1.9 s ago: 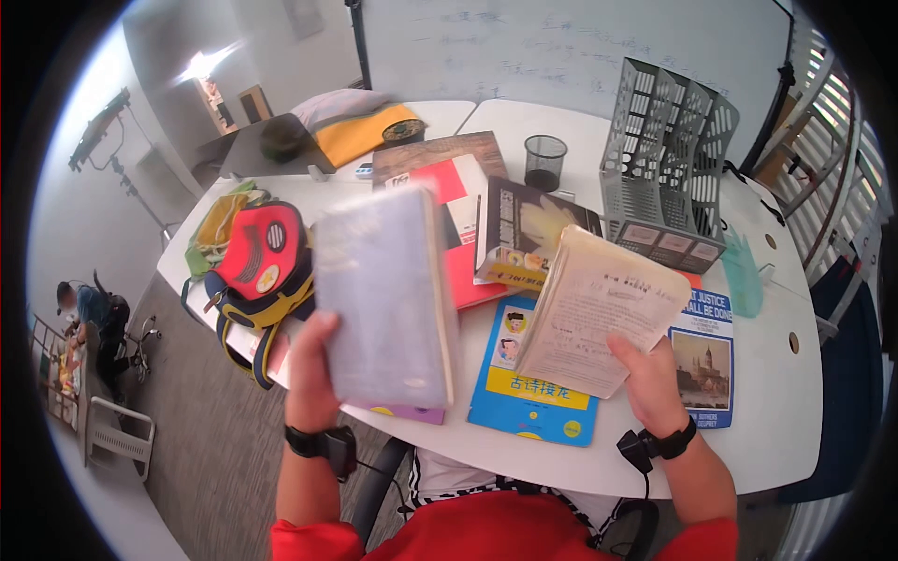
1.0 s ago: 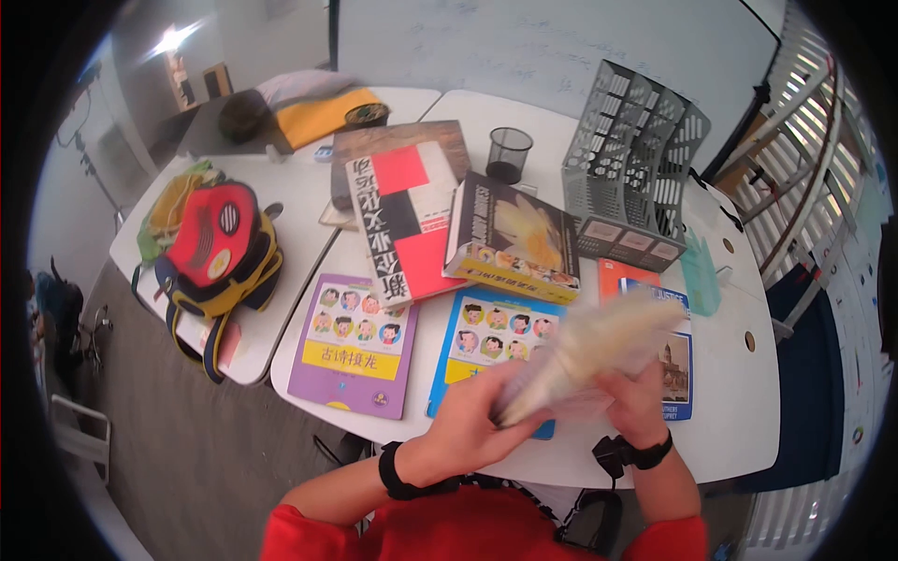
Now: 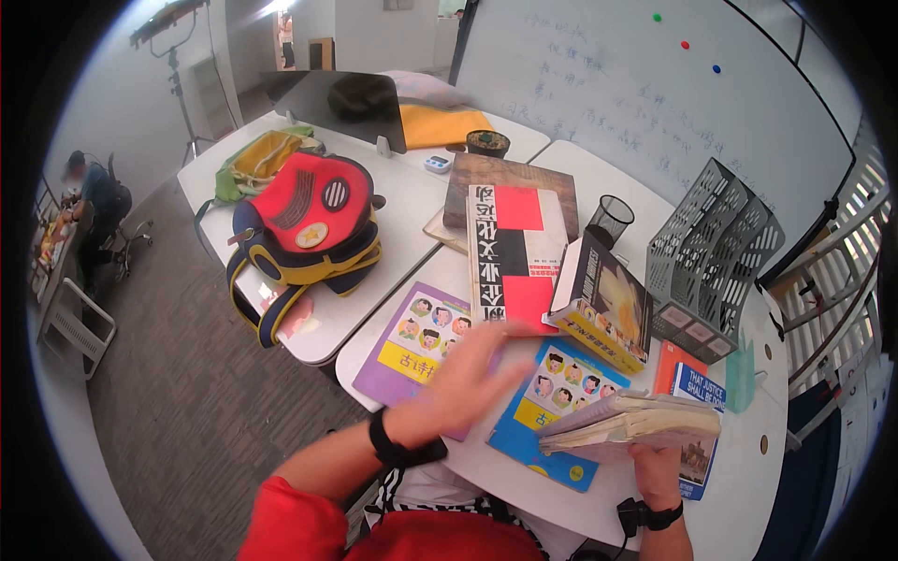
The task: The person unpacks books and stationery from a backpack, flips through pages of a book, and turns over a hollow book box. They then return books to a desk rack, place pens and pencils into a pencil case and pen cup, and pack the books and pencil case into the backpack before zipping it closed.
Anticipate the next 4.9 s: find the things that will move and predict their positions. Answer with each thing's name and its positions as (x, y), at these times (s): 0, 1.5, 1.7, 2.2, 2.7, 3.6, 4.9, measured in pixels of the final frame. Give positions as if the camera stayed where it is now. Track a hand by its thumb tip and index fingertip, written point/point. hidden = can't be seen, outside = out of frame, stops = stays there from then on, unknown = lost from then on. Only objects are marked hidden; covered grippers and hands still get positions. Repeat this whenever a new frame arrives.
lavender spiral notebook: (610, 410) (576, 367) hidden hidden hidden hidden hidden
worn coverless book: (634, 426) (619, 392) (591, 354) (606, 355) hidden hidden hidden
coverless book with yellow highlights: (442, 231) (556, 280) (630, 400) (640, 403) (642, 402) (634, 401) (633, 390)
left hand: (529, 360)/(522, 325) (497, 300)/(514, 305) (580, 401)/(565, 405) (582, 406)/(566, 391) (603, 413)/(592, 349) (592, 398)/(591, 371) (369, 213)/(331, 212)
right hand: (628, 451)/(640, 417) (638, 398)/(631, 377) (643, 402)/(629, 385) (657, 407)/(643, 384) (634, 427)/(650, 389) (630, 427)/(651, 389) (632, 425)/(638, 402)

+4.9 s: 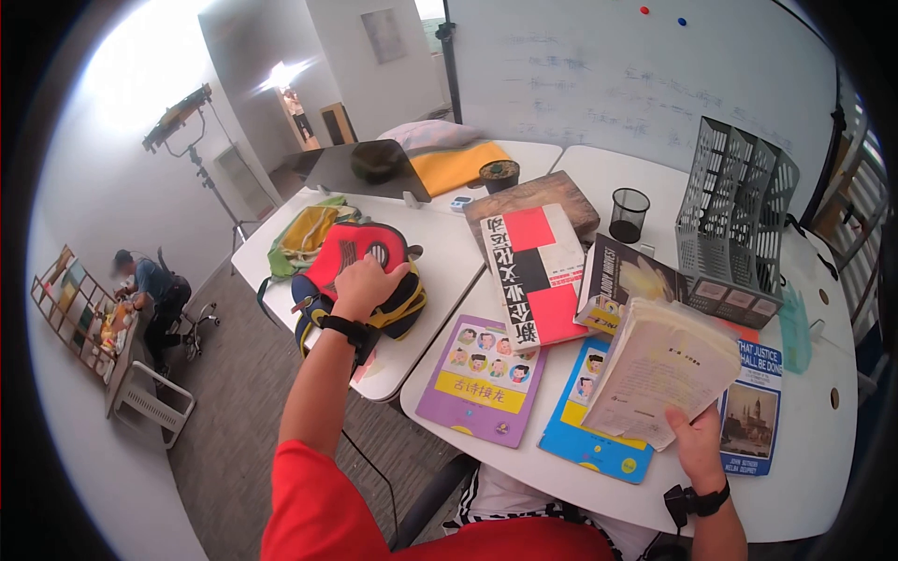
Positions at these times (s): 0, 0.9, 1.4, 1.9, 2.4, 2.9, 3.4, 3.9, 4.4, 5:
coverless book with yellow highlights: (665, 373) (592, 385) (401, 324) (387, 311) (387, 309) (399, 288) hidden hidden hidden hidden
red and yellow backpack: (359, 280) (393, 314) (369, 326) (386, 326) (387, 316) (391, 317) (386, 312) stops
dark book with yellow flower cover: (629, 285) (629, 285) (629, 285) (629, 285) (629, 285) (629, 285) (629, 285) (629, 285) (629, 285) (677, 298)
left hand: (402, 266)/(372, 271) (355, 215)/(351, 225) (365, 227)/(360, 234) (373, 231)/(370, 236) (359, 225)/(370, 230) (365, 246)/(370, 239) (500, 436)/(511, 406) (573, 319)/(557, 297) (607, 285)/(579, 262) (691, 321)/(667, 248)
right hand: (670, 408)/(676, 384) (625, 402)/(610, 376) (420, 311)/(417, 310) (377, 317)/(380, 319) (380, 318)/(384, 308) (375, 324)/(380, 314) (625, 463)/(643, 420) (673, 462)/(687, 431) (674, 453)/(682, 428) (647, 363)/(691, 302)

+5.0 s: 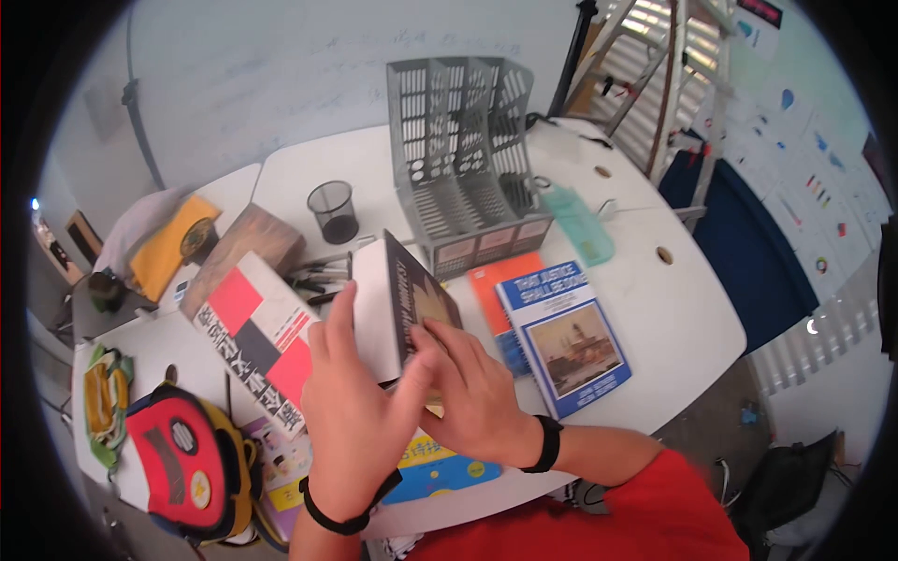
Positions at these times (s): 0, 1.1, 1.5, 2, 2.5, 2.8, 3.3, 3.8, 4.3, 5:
dark book with yellow flower cover: (407, 309) (533, 158) (524, 171) stops
red, white and black book: (260, 337) (271, 339) (269, 341) (324, 356) (510, 126) (519, 113) (483, 129) (460, 133) stops
blue and white Justice book: (564, 339) (564, 339) (564, 339) (564, 339) (564, 339) (564, 339) (564, 339) (564, 339) (564, 327) (645, 173)
left hand: (422, 360)/(348, 289) (240, 361)/(217, 354) (241, 363)/(223, 356) (269, 372)/(261, 331) (253, 361)/(284, 342) (291, 371)/(301, 348) (304, 373)/(308, 351) (303, 371)/(310, 352) (319, 373)/(328, 362) (316, 376)/(327, 367)
right hand: (411, 403)/(416, 328) (539, 181)/(558, 164) (550, 195)/(584, 174) (399, 355)/(356, 325) (501, 199)/(513, 179) (518, 161)/(536, 154) (478, 168)/(513, 150) (534, 227)/(550, 208) (533, 391)/(545, 329) (641, 248)/(664, 211)

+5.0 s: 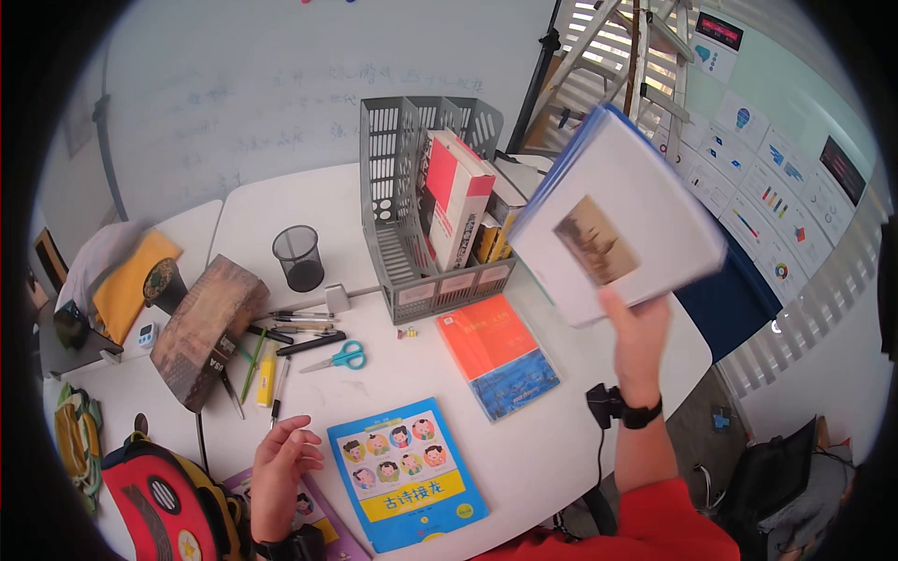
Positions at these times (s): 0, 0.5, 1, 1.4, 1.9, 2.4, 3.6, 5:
blue and white Justice book: (615, 217) (521, 208) (453, 179) (442, 193) (437, 203) stops
brown USA hollow book box: (209, 331) (209, 331) (209, 331) (209, 331) (209, 331) (209, 331) (189, 336) (299, 332)
right hand: (614, 291)/(634, 254) (496, 267)/(514, 239) (440, 229)/(464, 220) (450, 181)/(491, 144) (448, 167)/(459, 148) (456, 174)/(462, 146) (211, 351)/(183, 332) (367, 335)/(362, 291)

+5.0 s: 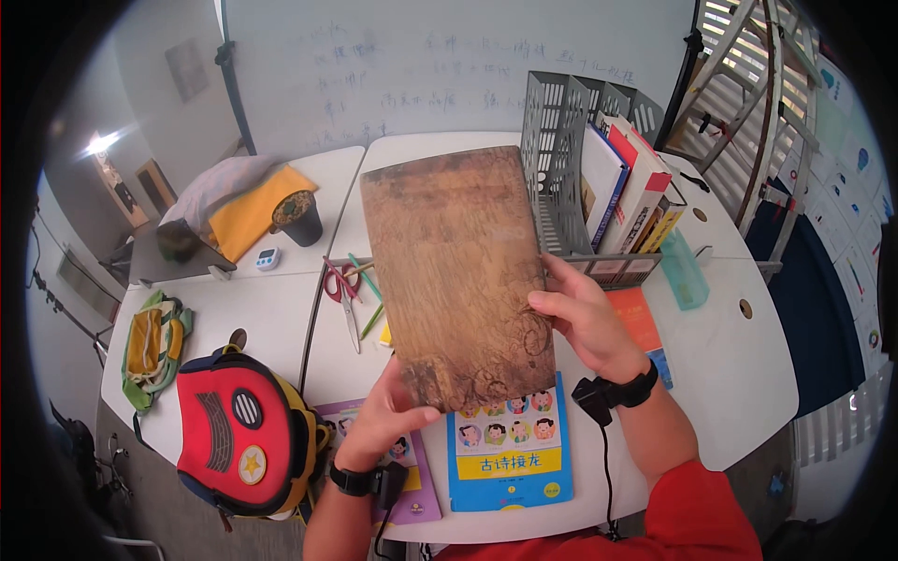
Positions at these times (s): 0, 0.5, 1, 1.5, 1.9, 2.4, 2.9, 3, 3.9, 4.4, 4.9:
brown USA hollow book box: (459, 278) (457, 323) (431, 313) (434, 315) (481, 380) (422, 282) (396, 318) (394, 324) (435, 367) (505, 341) (493, 302)
left hand: (443, 413)/(433, 347) (429, 404)/(422, 359) (402, 391)/(405, 349) (412, 399)/(410, 355) (418, 409)/(437, 373) (329, 367)/(378, 335) (371, 368)/(376, 334) (372, 367)/(378, 335) (333, 350)/(371, 330) (410, 410)/(392, 329) (487, 439)/(464, 365)
right hand: (532, 293)/(526, 252) (519, 306)/(502, 278) (538, 333)/(518, 291) (544, 336)/(522, 291) (554, 309)/(537, 266) (537, 300)/(519, 284) (454, 426)/(444, 394) (477, 403)/(469, 371) (549, 341)/(517, 347) (630, 280)/(576, 283) (567, 271)/(531, 272)

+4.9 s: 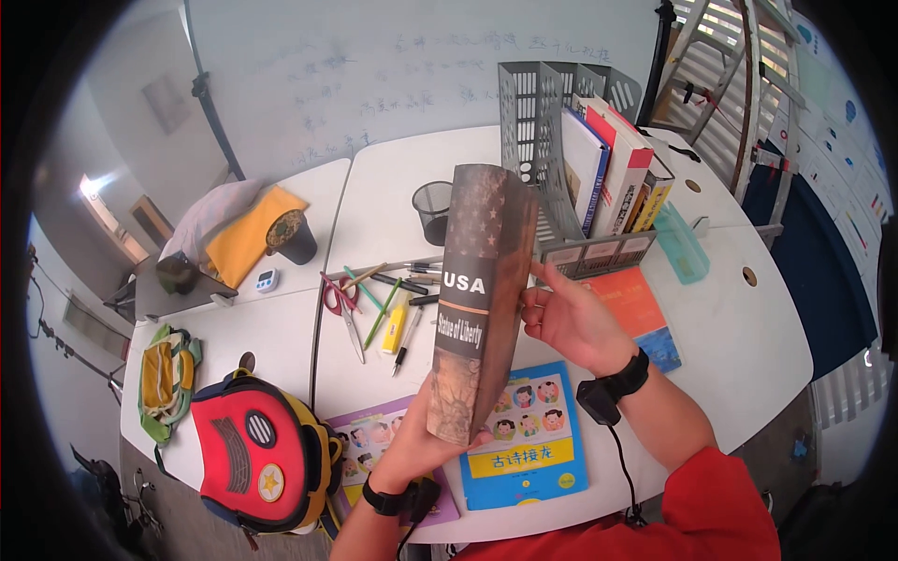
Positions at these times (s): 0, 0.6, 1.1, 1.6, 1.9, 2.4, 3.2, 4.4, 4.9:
brown USA hollow book box: (481, 302) (479, 302) (480, 302) (475, 304) (450, 302) (427, 302) (449, 301) stops
right hand: (555, 260)/(520, 266) (514, 304)/(508, 321) (510, 310)/(497, 317) (510, 311)/(495, 311) (507, 315)/(502, 302) (518, 307)/(504, 299) (526, 305)/(500, 305) (527, 301)/(502, 314) (528, 302)/(503, 314)

